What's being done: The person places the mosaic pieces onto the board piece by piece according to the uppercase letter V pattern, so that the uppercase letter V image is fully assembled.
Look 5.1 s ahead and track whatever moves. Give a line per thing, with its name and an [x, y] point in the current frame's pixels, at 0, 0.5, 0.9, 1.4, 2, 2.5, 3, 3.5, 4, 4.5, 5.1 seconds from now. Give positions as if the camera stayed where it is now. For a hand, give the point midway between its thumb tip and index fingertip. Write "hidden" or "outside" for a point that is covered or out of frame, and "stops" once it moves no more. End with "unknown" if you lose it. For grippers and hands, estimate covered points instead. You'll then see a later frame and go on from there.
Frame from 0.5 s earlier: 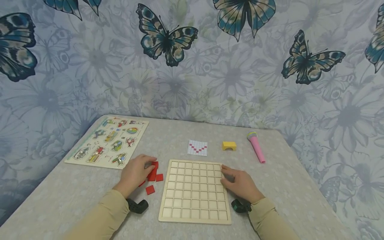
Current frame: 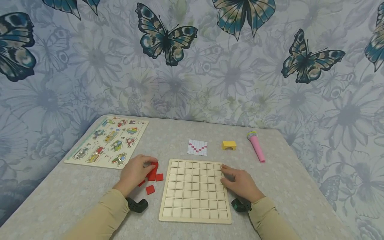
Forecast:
red square mosaic tile: [155, 165] [167, 168] [191, 196] [197, 202] stops
red square mosaic tile: [160, 177] [160, 177] [160, 177] [160, 177] [160, 177] [160, 177] [160, 177] [160, 177] [160, 178] [162, 176] [179, 190]
left hand: [151, 165] [163, 167] [187, 192] [193, 199] [194, 202] [193, 203] [173, 179] [155, 178] [154, 180] [156, 178] [173, 194]

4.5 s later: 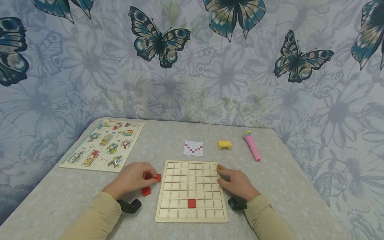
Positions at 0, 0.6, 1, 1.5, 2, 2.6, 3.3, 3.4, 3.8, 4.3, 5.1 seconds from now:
red square mosaic tile: [158, 177] [175, 190] [183, 195] stops
left hand: [152, 180] [169, 194] [178, 198] [179, 198] [179, 197] [179, 198] [179, 196] [177, 192] [149, 170] [145, 171] [144, 172]

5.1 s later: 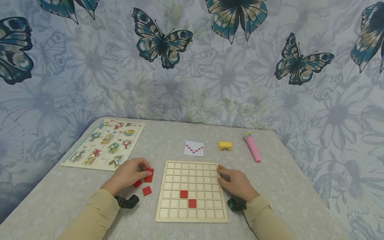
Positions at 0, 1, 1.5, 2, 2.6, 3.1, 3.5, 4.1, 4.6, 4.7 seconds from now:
red square mosaic tile: [150, 171] [164, 176] [177, 184] stops
left hand: [146, 171] [159, 174] [172, 182] [172, 182] [172, 183] [172, 184] [159, 170] [146, 174] stops

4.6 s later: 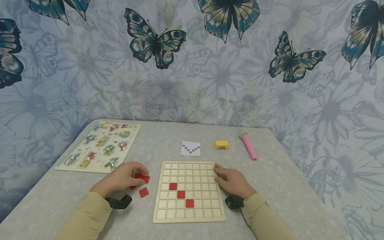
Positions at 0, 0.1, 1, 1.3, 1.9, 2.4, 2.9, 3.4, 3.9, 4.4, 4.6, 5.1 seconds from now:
red square mosaic tile: [145, 179] [146, 179] [152, 177] [156, 177] [163, 179] stops
left hand: [142, 178] [142, 178] [147, 177] [152, 178] [158, 181] [161, 182] [161, 181] [151, 173] [140, 186] [140, 192] stops

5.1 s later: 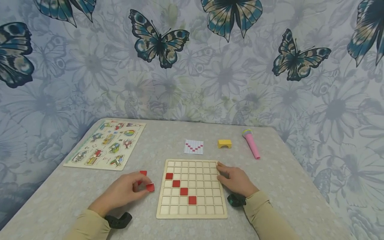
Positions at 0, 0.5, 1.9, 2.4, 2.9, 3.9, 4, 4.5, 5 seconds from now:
red square mosaic tile: [150, 188] [152, 189] [163, 189] [180, 189] [197, 190] [202, 192] stops
left hand: [145, 189] [146, 189] [158, 189] [175, 188] [193, 191] [196, 195] [196, 194] [195, 190] [141, 165]

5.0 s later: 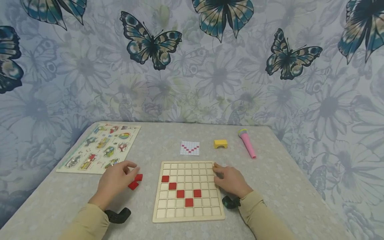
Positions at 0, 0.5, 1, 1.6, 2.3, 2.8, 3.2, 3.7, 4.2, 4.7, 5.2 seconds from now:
red square mosaic tile: [139, 177] [140, 178] [143, 179] [143, 181] [143, 181] [145, 180] [146, 180] [171, 181] [198, 184] [205, 185] [205, 185]
left hand: [136, 168] [137, 179] [139, 180] [139, 181] [138, 180] [140, 180] [141, 180] [165, 181] [193, 185] [199, 187] [198, 186]

